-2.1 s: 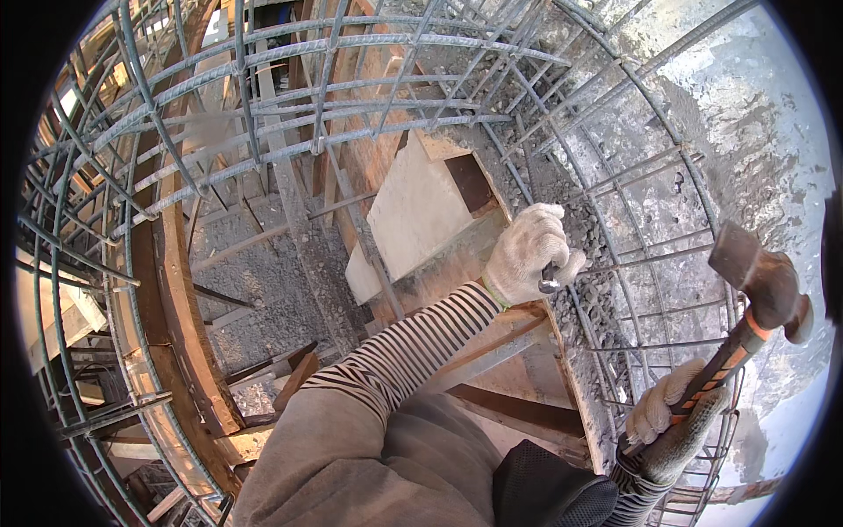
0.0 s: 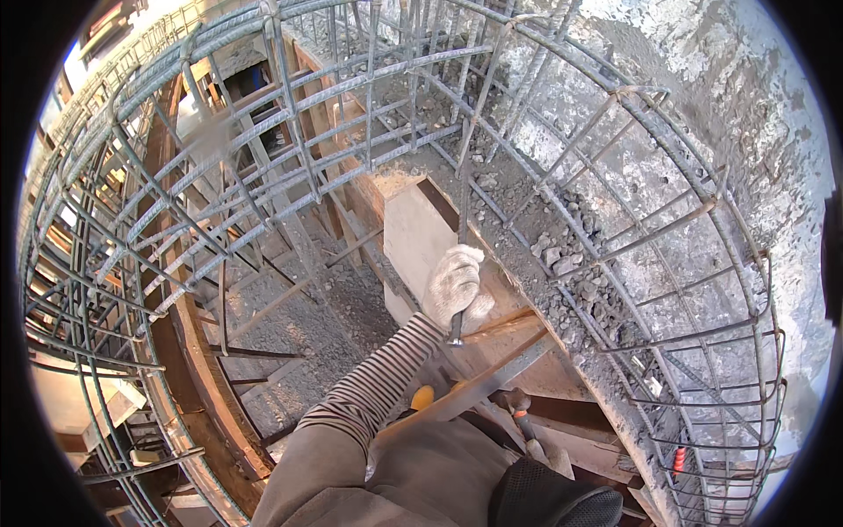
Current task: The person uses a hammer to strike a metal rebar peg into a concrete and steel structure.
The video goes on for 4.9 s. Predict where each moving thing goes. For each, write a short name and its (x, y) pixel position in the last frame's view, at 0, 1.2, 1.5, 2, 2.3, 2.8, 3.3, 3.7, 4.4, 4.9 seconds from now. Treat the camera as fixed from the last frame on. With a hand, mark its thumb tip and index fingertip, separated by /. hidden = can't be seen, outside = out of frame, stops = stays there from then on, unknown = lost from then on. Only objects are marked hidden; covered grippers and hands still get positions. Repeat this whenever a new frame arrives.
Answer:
hammer with black and orange handle: (524, 424) hidden hidden hidden hidden (575, 439) (550, 430) (611, 431) hidden hidden
long steel chisel peg: (461, 250) (490, 239) (515, 232) (530, 279) (534, 253) (592, 282) (686, 144) (528, 64) (578, 61) (575, 59)
left hand: (498, 285)/(479, 279) (524, 295)/(502, 286) (535, 335)/(495, 316) (560, 296)/(557, 273) (554, 274)/(552, 247) (606, 409)/(578, 384) (768, 206)/(618, 179) (560, 55)/(552, 68) (636, 78)/(616, 70) (640, 78)/(611, 69)
right hand: (533, 443)/(527, 451) (573, 434)/(561, 449) (582, 416)/(569, 432) (598, 408)/(583, 421) (603, 400)/(589, 413) (596, 416)/(582, 426) (568, 436)/(554, 442) (602, 449)/(598, 427) unknown

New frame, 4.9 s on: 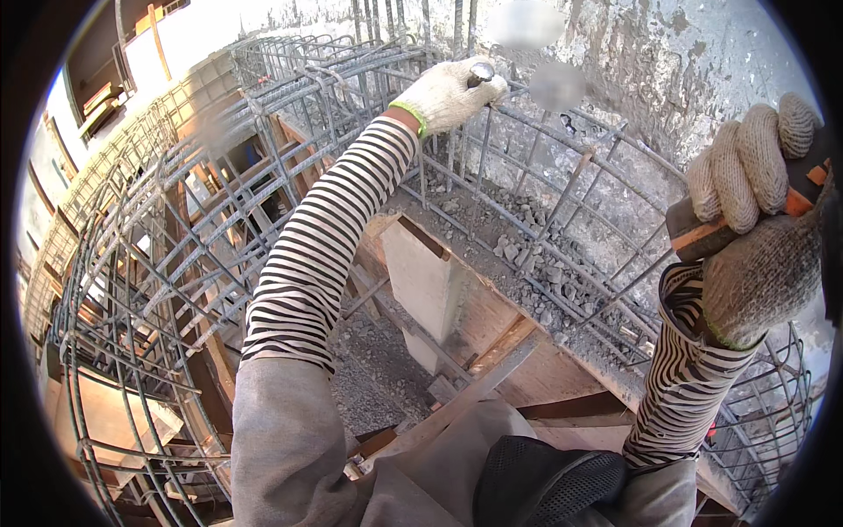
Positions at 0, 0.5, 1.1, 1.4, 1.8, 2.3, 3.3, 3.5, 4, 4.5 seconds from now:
hammer with black and orange handle: (803, 187) (765, 172) (730, 127) (580, 180) (654, 257) (655, 211) (757, 97) (666, 115) (585, 223) (621, 229)
long steel chisel peg: (457, 92) (468, 96) (460, 99) (446, 106) (445, 141) (461, 160) (469, 171) (466, 174) (480, 189) (481, 189)
left hand: (505, 85)/(492, 86) (514, 96)/(492, 75) (504, 107)/(471, 77) (494, 80)/(480, 78) (503, 121)/(497, 127) (532, 188)/(493, 162) (525, 211)/(498, 172) (518, 201)/(494, 172) (529, 227)/(501, 187) (529, 245)/(507, 191)
right hand: (800, 193)/(763, 150) (766, 127)/(738, 122) (693, 126)/(622, 120) (608, 203)/(562, 234) (660, 291)/(624, 302) (657, 254)/(627, 237) (783, 137)/(743, 190) (680, 153)/(646, 183) (624, 234)/(608, 265) (641, 245)/(622, 291)

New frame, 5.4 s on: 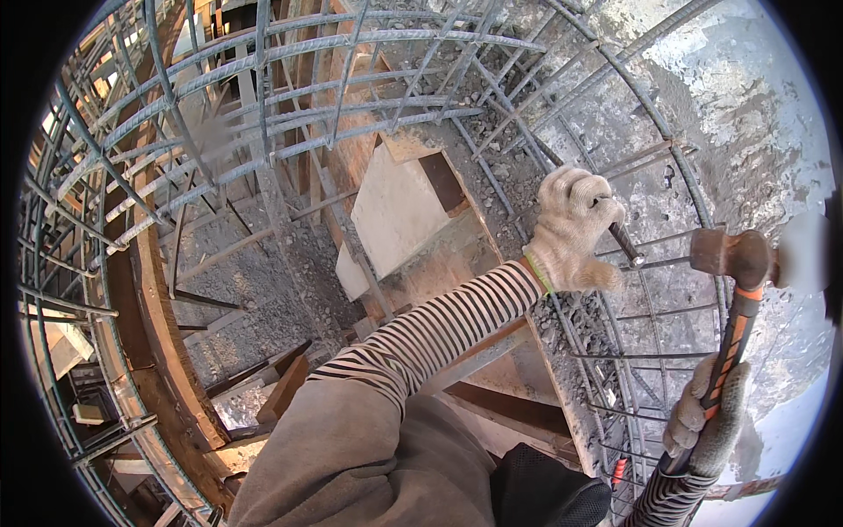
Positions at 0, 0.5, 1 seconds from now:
hammer with black and orange handle: (735, 332) (677, 404) (635, 408)
left hand: (623, 287)/(610, 217) (644, 308)/(625, 238) (707, 318)/(645, 321)
right hand: (741, 359)/(704, 375) (679, 435)/(651, 426) (632, 431)/(605, 428)

